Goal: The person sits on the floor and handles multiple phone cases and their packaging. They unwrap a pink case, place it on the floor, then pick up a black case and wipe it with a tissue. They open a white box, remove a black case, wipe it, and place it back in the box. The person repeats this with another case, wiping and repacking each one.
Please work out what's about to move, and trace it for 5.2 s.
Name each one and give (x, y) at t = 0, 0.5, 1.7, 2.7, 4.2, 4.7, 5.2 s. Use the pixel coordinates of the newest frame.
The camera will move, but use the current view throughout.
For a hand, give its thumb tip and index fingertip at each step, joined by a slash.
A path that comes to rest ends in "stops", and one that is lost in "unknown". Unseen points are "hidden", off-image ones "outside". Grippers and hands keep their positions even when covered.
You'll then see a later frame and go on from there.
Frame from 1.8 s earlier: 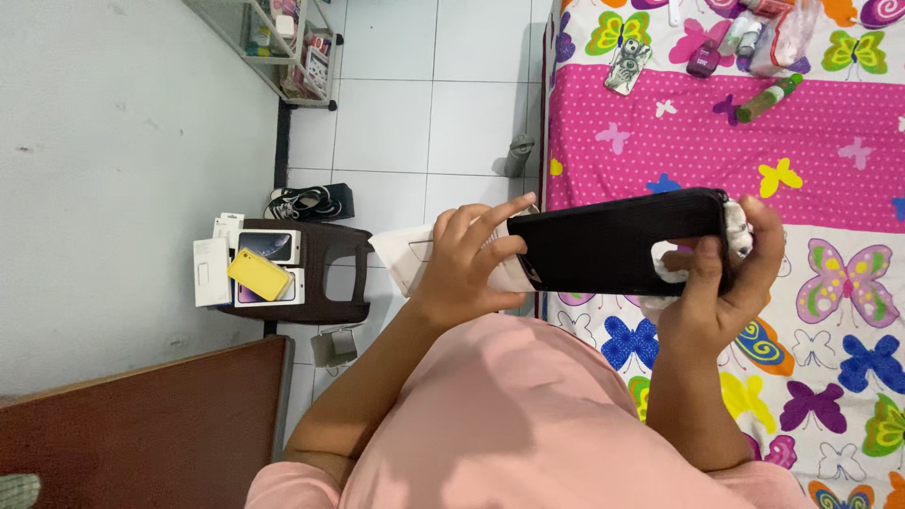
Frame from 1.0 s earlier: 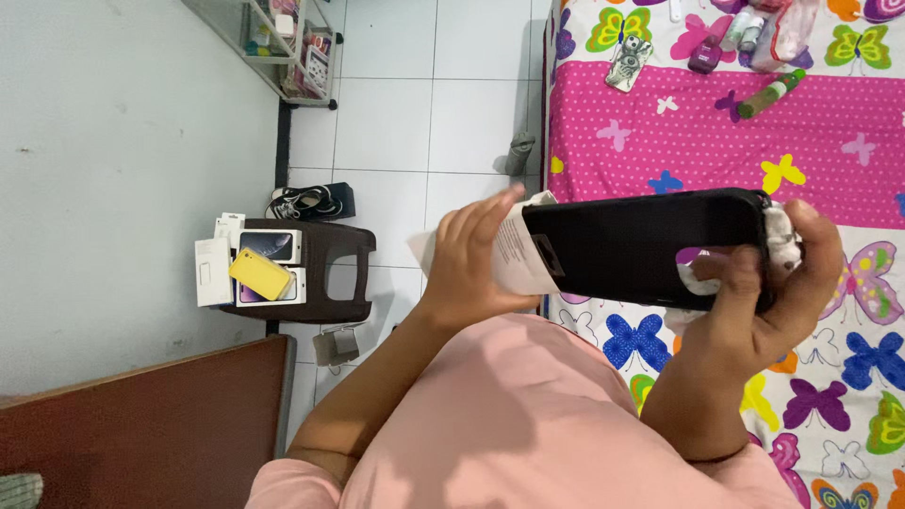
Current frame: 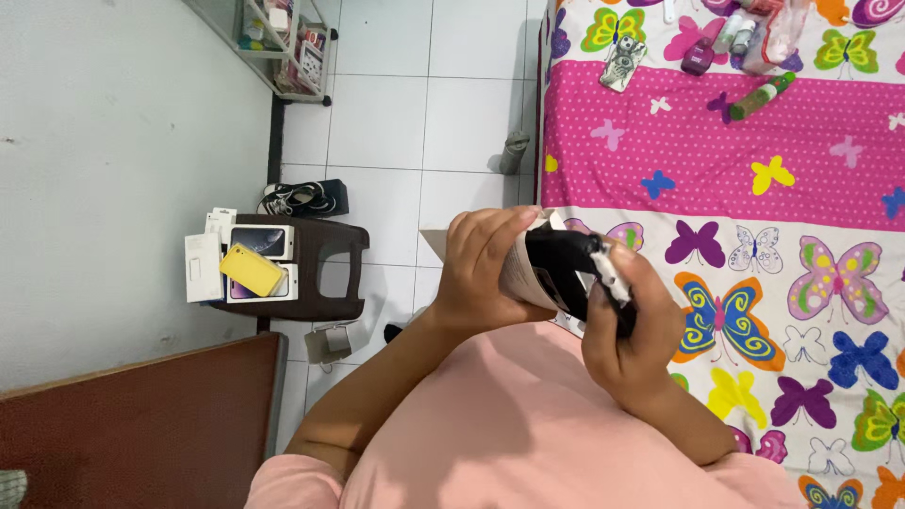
black phone case with white figurine: (573, 271) (542, 296) (543, 361) (548, 347) (541, 316) (540, 245) (546, 232)
white phone case box: (506, 260) (505, 275) (568, 346) (508, 267) (523, 312) (526, 265) (519, 273)
crumpled white tissue: (632, 306) (611, 330) (645, 374) hidden (604, 333) (596, 297) (577, 285)
left hand: (556, 302)/(533, 215) (559, 323)/(522, 240) (542, 396)/(549, 297) (549, 336)/(565, 306) (553, 356)/(539, 263) (557, 316)/(495, 181) (526, 263)/(521, 254)
right hand: (596, 281)/(619, 249) (575, 342)/(574, 277) (608, 373)/(584, 340) (563, 341)/(573, 318) (564, 340)/(552, 287) (564, 294)/(576, 226) (568, 253)/(574, 218)

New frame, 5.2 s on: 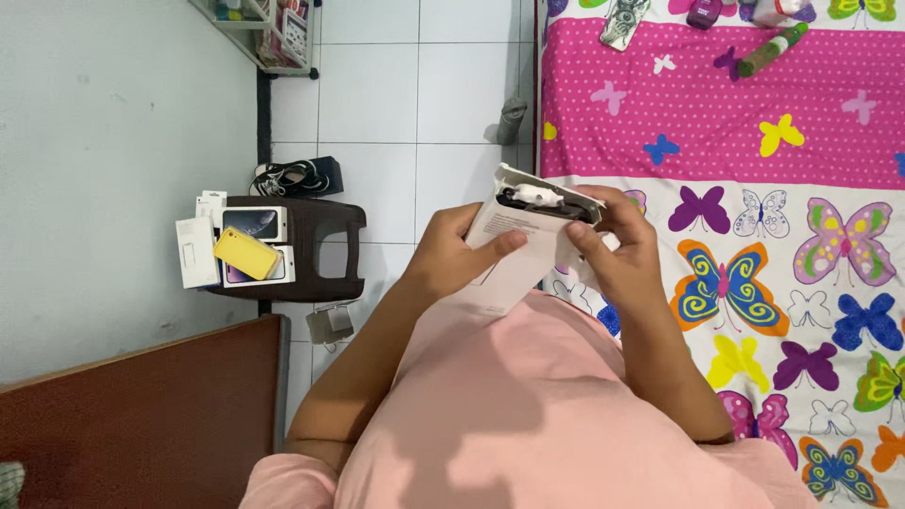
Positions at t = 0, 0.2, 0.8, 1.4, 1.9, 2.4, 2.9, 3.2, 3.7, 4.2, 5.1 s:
black phone case with white figurine: (544, 204) (546, 204) (555, 234) (554, 277) (553, 333) (584, 363) (646, 316) (621, 241) (616, 234) (617, 235) (562, 256)
white phone case box: (516, 247) (519, 251) (519, 254) (509, 282) (520, 316) (538, 341) (503, 307) (469, 268) (462, 265) (463, 268) (500, 267)
crumpled white tissue: (577, 259) (592, 253) (614, 245) (614, 271) (667, 289) (724, 308) (784, 329) (725, 293) (685, 302) (684, 304) (663, 274)
left hand: (523, 237)/(518, 228) (521, 239)/(516, 230) (525, 300)/(536, 202) (510, 344)/(541, 240) (530, 376)/(576, 268) (539, 405)/(593, 299) (520, 373)/(555, 287) (523, 310)/(538, 250) (521, 300)/(532, 233) (529, 302)/(545, 234) (532, 308)/(537, 225)
right hand: (567, 225)/(574, 188) (571, 229)/(576, 191) (575, 231)/(584, 197) (585, 287)/(574, 248) (583, 328)/(571, 307) (637, 357)/(619, 333) (732, 348)/(739, 302) (720, 248)/(731, 184) (665, 245)/(704, 191) (665, 247)/(703, 186) (571, 269)/(591, 207)

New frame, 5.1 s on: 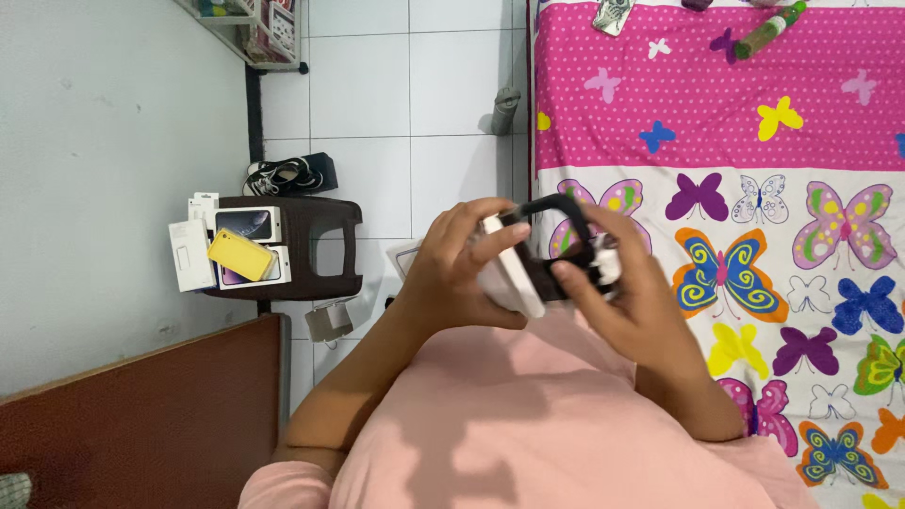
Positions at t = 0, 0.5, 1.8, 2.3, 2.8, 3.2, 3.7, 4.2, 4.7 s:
black phone case with white figurine: (552, 257) (550, 269) (536, 212) (530, 192) (547, 244) (530, 269) (542, 313) (543, 313) (535, 283)
white phone case box: (488, 271) (505, 270) (507, 271) (508, 248) (537, 266) (535, 257) (527, 290) (528, 283) (506, 280)
crumpled white tissue: (652, 278) (635, 258) (591, 213) (607, 214) (693, 311) (677, 302) (660, 292) (593, 330) (617, 274)
left hand: (523, 311)/(523, 229) (530, 333)/(533, 203) (492, 249)/(543, 188) (503, 237)/(517, 231) (520, 277)/(518, 248) (523, 289)/(516, 249) (523, 335)/(523, 282) (528, 339)/(529, 285) (515, 311)/(515, 266)
right hand: (561, 271)/(580, 207) (588, 278)/(629, 168) (544, 224)/(555, 190) (619, 168)/(616, 160) (652, 313)/(656, 267) (565, 302)/(554, 265) (608, 296)/(624, 234) (618, 277)/(587, 264) (575, 270)/(584, 234)

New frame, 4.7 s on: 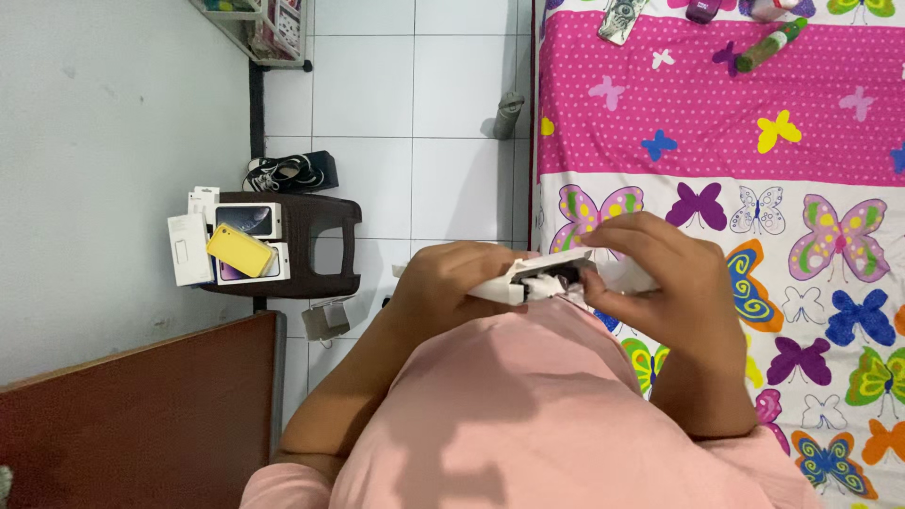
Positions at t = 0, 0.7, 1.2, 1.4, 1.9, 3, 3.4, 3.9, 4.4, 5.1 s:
black phone case with white figurine: (544, 283) (543, 289) (535, 311) (532, 307) (528, 328) (540, 330) (551, 324) (541, 323) (525, 285) (476, 284)
white phone case box: (516, 279) (523, 272) (529, 276) (528, 276) (529, 294) (536, 311) (526, 294) (532, 304) (532, 265) (468, 264)
crumpled white tissue: (626, 276) (580, 334) (576, 355) (575, 362) (572, 370) (576, 364) (586, 354) (569, 344) (574, 345) (534, 317)
left hand: (523, 310)/(524, 265) (539, 305)/(526, 249) (518, 313)/(518, 276) (523, 322)/(545, 279) (541, 362)/(529, 306) (543, 356)/(534, 315) (551, 350)/(557, 302) (541, 350)/(549, 290) (536, 320)/(497, 231) (498, 308)/(464, 241)
right hand: (584, 270)/(596, 235) (568, 298)/(561, 248) (563, 304)/(573, 283) (566, 310)/(575, 294) (561, 317)/(573, 297) (559, 309)/(559, 298) (564, 294)/(565, 287) (551, 294)/(550, 278) (573, 293)/(578, 275) (507, 283)/(504, 252)

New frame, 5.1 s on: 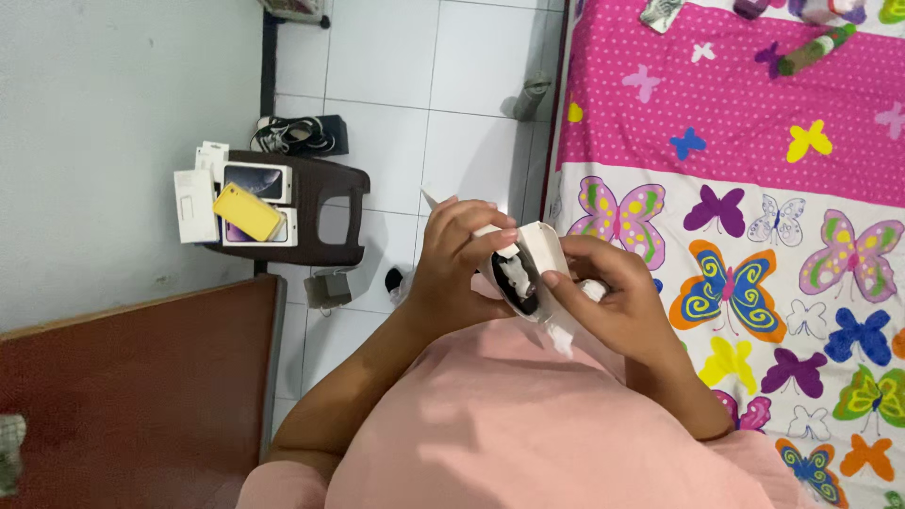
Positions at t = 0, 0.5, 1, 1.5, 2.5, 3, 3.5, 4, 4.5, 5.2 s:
black phone case with white figurine: (516, 279) (410, 297) (289, 315) (180, 300) (274, 179) hidden hidden hidden hidden hidden
white phone case box: (509, 257) (378, 248) (283, 284) (179, 296) (289, 227) (279, 181) (270, 181) (263, 174) stops
crumpled white tissue: (573, 318) (467, 290) (335, 313) (220, 340) (326, 267) (290, 231) (253, 193) (222, 162) (137, 156) (251, 203)
white phone case box: (195, 206) (195, 206) (195, 206) (195, 206) (195, 206) (195, 206) (200, 201) (188, 188) (68, 159) (121, 129)
left hand: (533, 304)/(514, 235) (428, 303)/(410, 266) (327, 333)/(274, 276) (244, 350)/(160, 238) (276, 245)/(251, 230) (268, 241)/(237, 241) (236, 239)/(184, 232) (237, 228)/(191, 218) (183, 203)/(81, 152) (263, 203)/(161, 95)
right hand: (547, 280)/(546, 248) (429, 297)/(431, 248) (296, 314)/(308, 277) (189, 349)/(188, 288) (305, 231)/(314, 222) (289, 177)/(292, 164) (281, 172)/(286, 163) (204, 145)/(207, 153) (117, 167)/(106, 144) (219, 190)/(234, 175)

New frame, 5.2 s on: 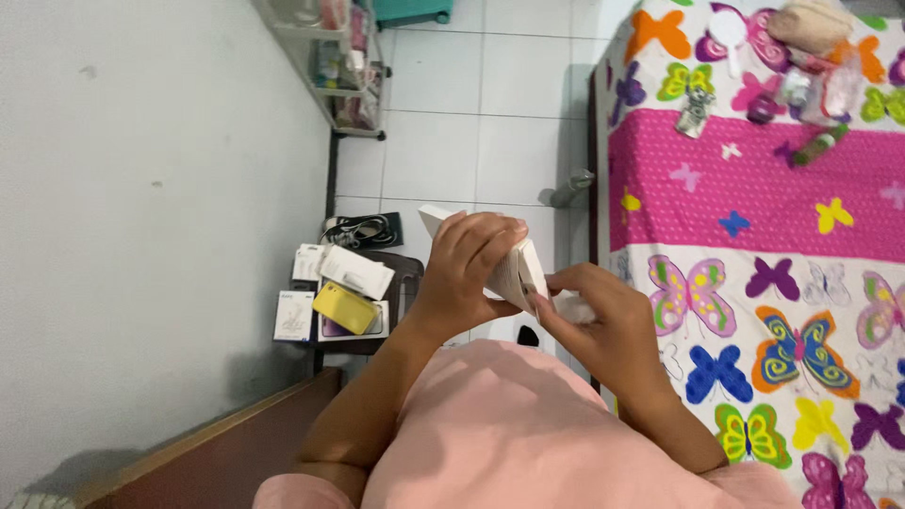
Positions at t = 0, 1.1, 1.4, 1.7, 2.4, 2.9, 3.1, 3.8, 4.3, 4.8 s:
crumpled white tissue: (571, 307) (799, 296) (794, 304) (806, 318) (800, 320) (876, 337) (840, 325) (813, 314) (831, 322) (841, 342)
white phone case box: (495, 259) (700, 252) (704, 260) (726, 270) (732, 281) (741, 289) (726, 327) (724, 323) (729, 331) (738, 339)
black phone case in clear wrap: hidden hidden hidden (762, 277) (764, 296) (797, 297) (790, 260) (726, 234) (738, 257) (755, 270)
left hand: (534, 304)/(521, 233) (708, 292)/(761, 237) (716, 299)/(776, 249) (722, 310)/(774, 248) (721, 321)/(787, 266) (721, 334)/(781, 256) (729, 333)/(736, 281) (686, 275)/(683, 289) (694, 288)/(688, 300) (689, 293)/(709, 307)
right hand: (538, 298)/(551, 286) (755, 294)/(776, 266) (754, 303)/(765, 276) (764, 304)/(777, 293) (762, 320)/(776, 309) (844, 305)/(857, 291) (850, 300)/(843, 277) (783, 298)/(802, 279) (793, 305)/(813, 296) (801, 317)/(812, 309)

